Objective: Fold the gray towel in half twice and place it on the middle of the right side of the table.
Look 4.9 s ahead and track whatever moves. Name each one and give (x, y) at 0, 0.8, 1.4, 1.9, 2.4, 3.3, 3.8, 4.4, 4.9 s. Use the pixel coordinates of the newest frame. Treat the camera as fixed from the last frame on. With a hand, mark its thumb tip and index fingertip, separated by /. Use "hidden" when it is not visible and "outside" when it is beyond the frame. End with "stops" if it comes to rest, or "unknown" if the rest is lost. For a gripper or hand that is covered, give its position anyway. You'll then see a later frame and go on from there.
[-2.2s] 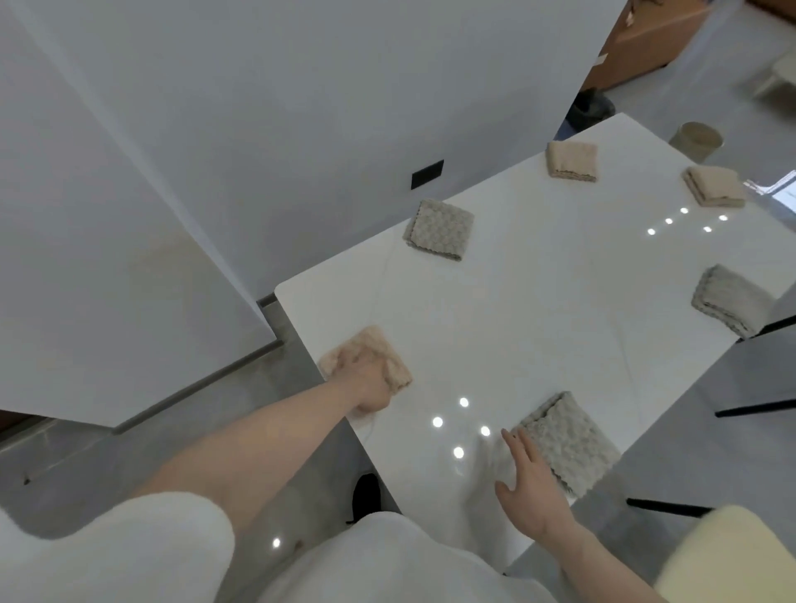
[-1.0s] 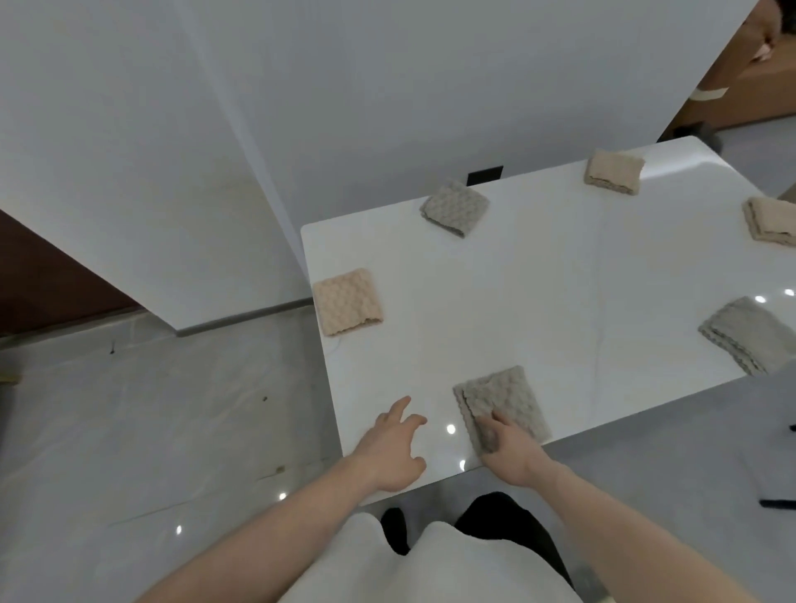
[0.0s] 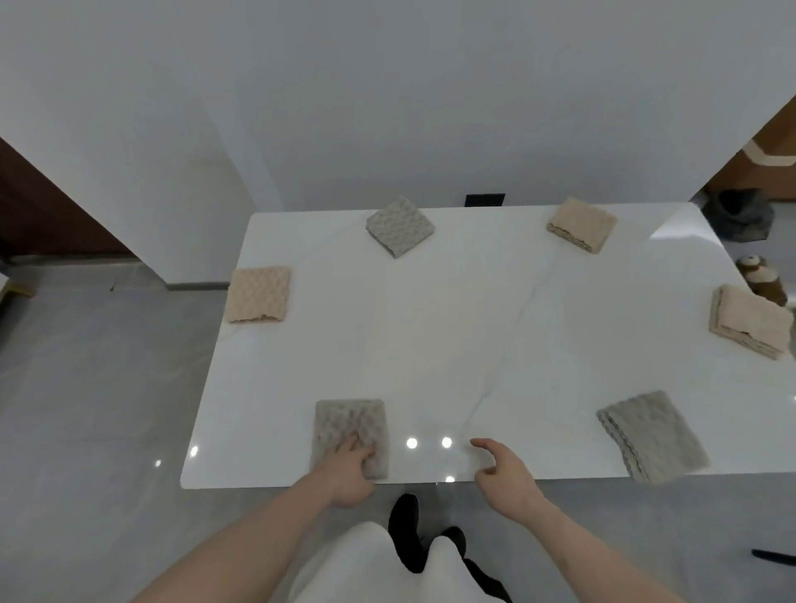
left hand: (373, 488)/(369, 441) (521, 434)/(502, 418) (669, 481)/(621, 451) (677, 465)/(624, 437) (688, 451)/(655, 419) (677, 467)/(650, 447) (668, 480)/(655, 456) (680, 498)/(666, 454) (693, 484)/(671, 449)
right hand: (489, 478)/(473, 444) (612, 449)/(588, 420) (720, 441)/(698, 414) (722, 450)/(699, 414) (748, 449)/(708, 412) (738, 470)/(705, 448) (742, 483)/(710, 440) (746, 477)/(702, 432) (736, 478)/(685, 435)

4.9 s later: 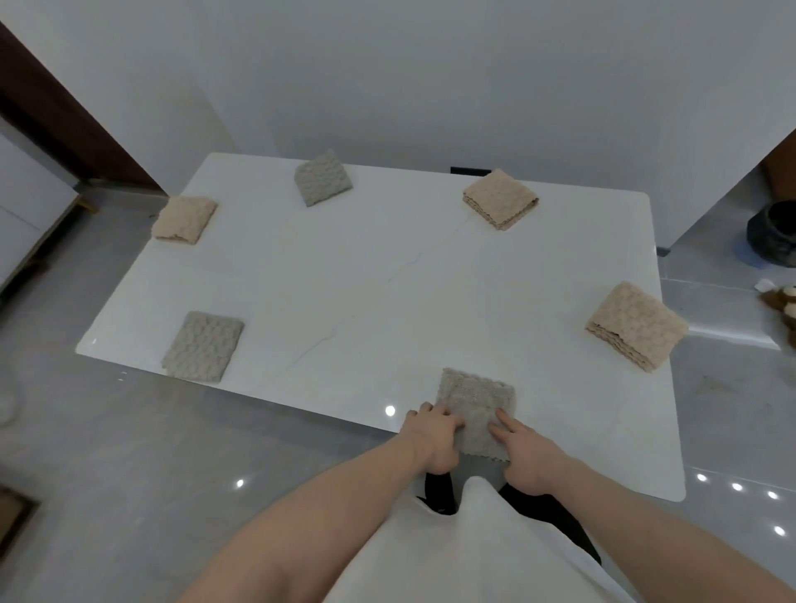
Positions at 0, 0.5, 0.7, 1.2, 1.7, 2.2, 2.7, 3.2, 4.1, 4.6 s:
left hand: (451, 452)/(459, 421) (451, 453)/(462, 404) (451, 455)/(463, 405) (451, 449)/(463, 403) (433, 469)/(448, 415) (444, 471)/(459, 418) (462, 450)/(471, 398) (513, 430)/(483, 409) (616, 431)/(586, 400) (678, 416)/(627, 394)
right hand: (508, 463)/(490, 416) (505, 464)/(489, 415) (509, 468)/(495, 418) (515, 464)/(499, 418) (515, 475)/(508, 427) (495, 475)/(501, 426) (553, 457)/(540, 412) (663, 459)/(632, 421) (706, 408)/(677, 376) (755, 343)/(714, 331)

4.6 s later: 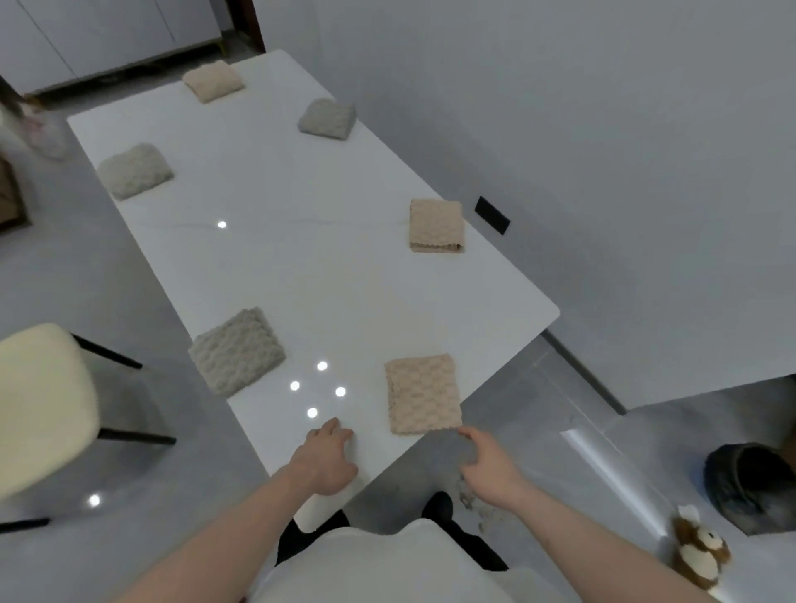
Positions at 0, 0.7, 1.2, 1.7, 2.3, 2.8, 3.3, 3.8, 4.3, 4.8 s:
beige folded towel: (423, 394) (423, 392) (425, 390) (436, 384) (437, 376) (443, 376) (442, 379) (432, 384) stops
left hand: (351, 464)/(348, 426) (402, 431)/(401, 414) (417, 417)/(401, 392) (411, 414)/(411, 391) (409, 392)/(413, 370) (440, 385)/(444, 349) (424, 381)/(438, 354) (399, 414)/(413, 376) stops
right hand: (464, 466)/(455, 437) (471, 442)/(461, 409) (452, 432)/(445, 403) (482, 409)/(473, 379) (474, 400)/(472, 371) (489, 398)/(476, 361) (491, 395)/(473, 365) (476, 419)/(463, 371) stops

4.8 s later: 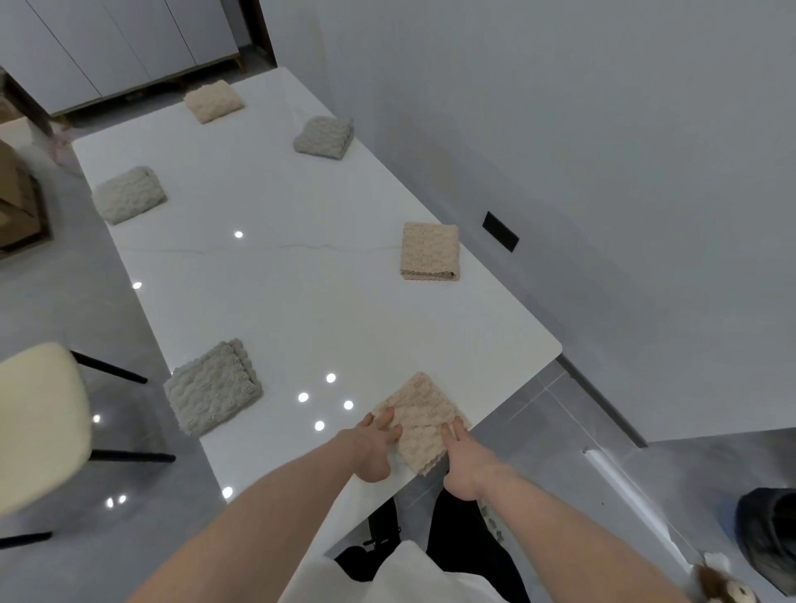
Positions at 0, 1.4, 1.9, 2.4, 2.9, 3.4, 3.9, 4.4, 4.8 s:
left hand: (380, 465)/(399, 422) (374, 358)/(383, 328) (398, 302)/(396, 275) (404, 277)/(388, 251) (398, 281)/(387, 253) (398, 280)/(388, 255) (395, 285)/(382, 258) (397, 281)/(390, 252) (403, 270)/(384, 245)
right hand: (456, 471)/(444, 417) (475, 376)/(472, 333) (478, 311)/(475, 281) (449, 282)/(452, 253) (445, 283)/(453, 263) (429, 262)/(444, 245) (456, 288)/(459, 270) stops

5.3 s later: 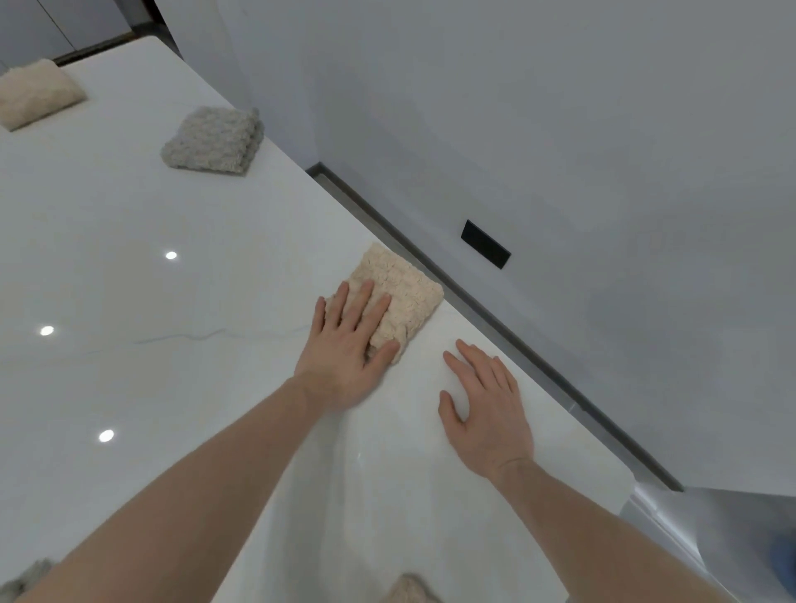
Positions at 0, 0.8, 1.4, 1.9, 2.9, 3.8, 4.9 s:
left hand: (392, 338)/(383, 292) (385, 344)/(387, 301) (386, 346)/(385, 300) (371, 348)/(350, 306) (356, 398)/(327, 356) unknown

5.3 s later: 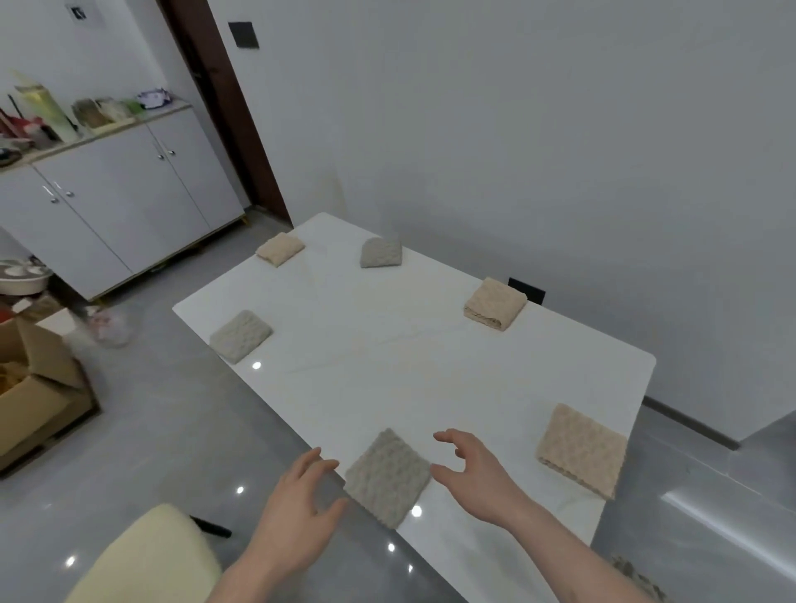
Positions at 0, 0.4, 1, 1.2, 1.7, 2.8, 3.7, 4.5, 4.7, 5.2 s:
left hand: (344, 500)/(338, 463) (292, 454)/(300, 425) (239, 389)/(246, 365) (223, 370)/(230, 347) (200, 313)/(216, 298) (218, 253)/(236, 243) (209, 234)/(230, 225) (213, 205)/(234, 201) (219, 206)/(241, 202) (294, 212)/(315, 211)
right hand: (434, 464)/(435, 432) (368, 446)/(378, 421) (317, 398)/(336, 376) (296, 378)/(316, 358) (247, 319)/(272, 308) (245, 267)/(270, 262) (226, 259)/(253, 256) (212, 224)/(235, 224) (219, 228)/(243, 228) (287, 227)/(308, 229)

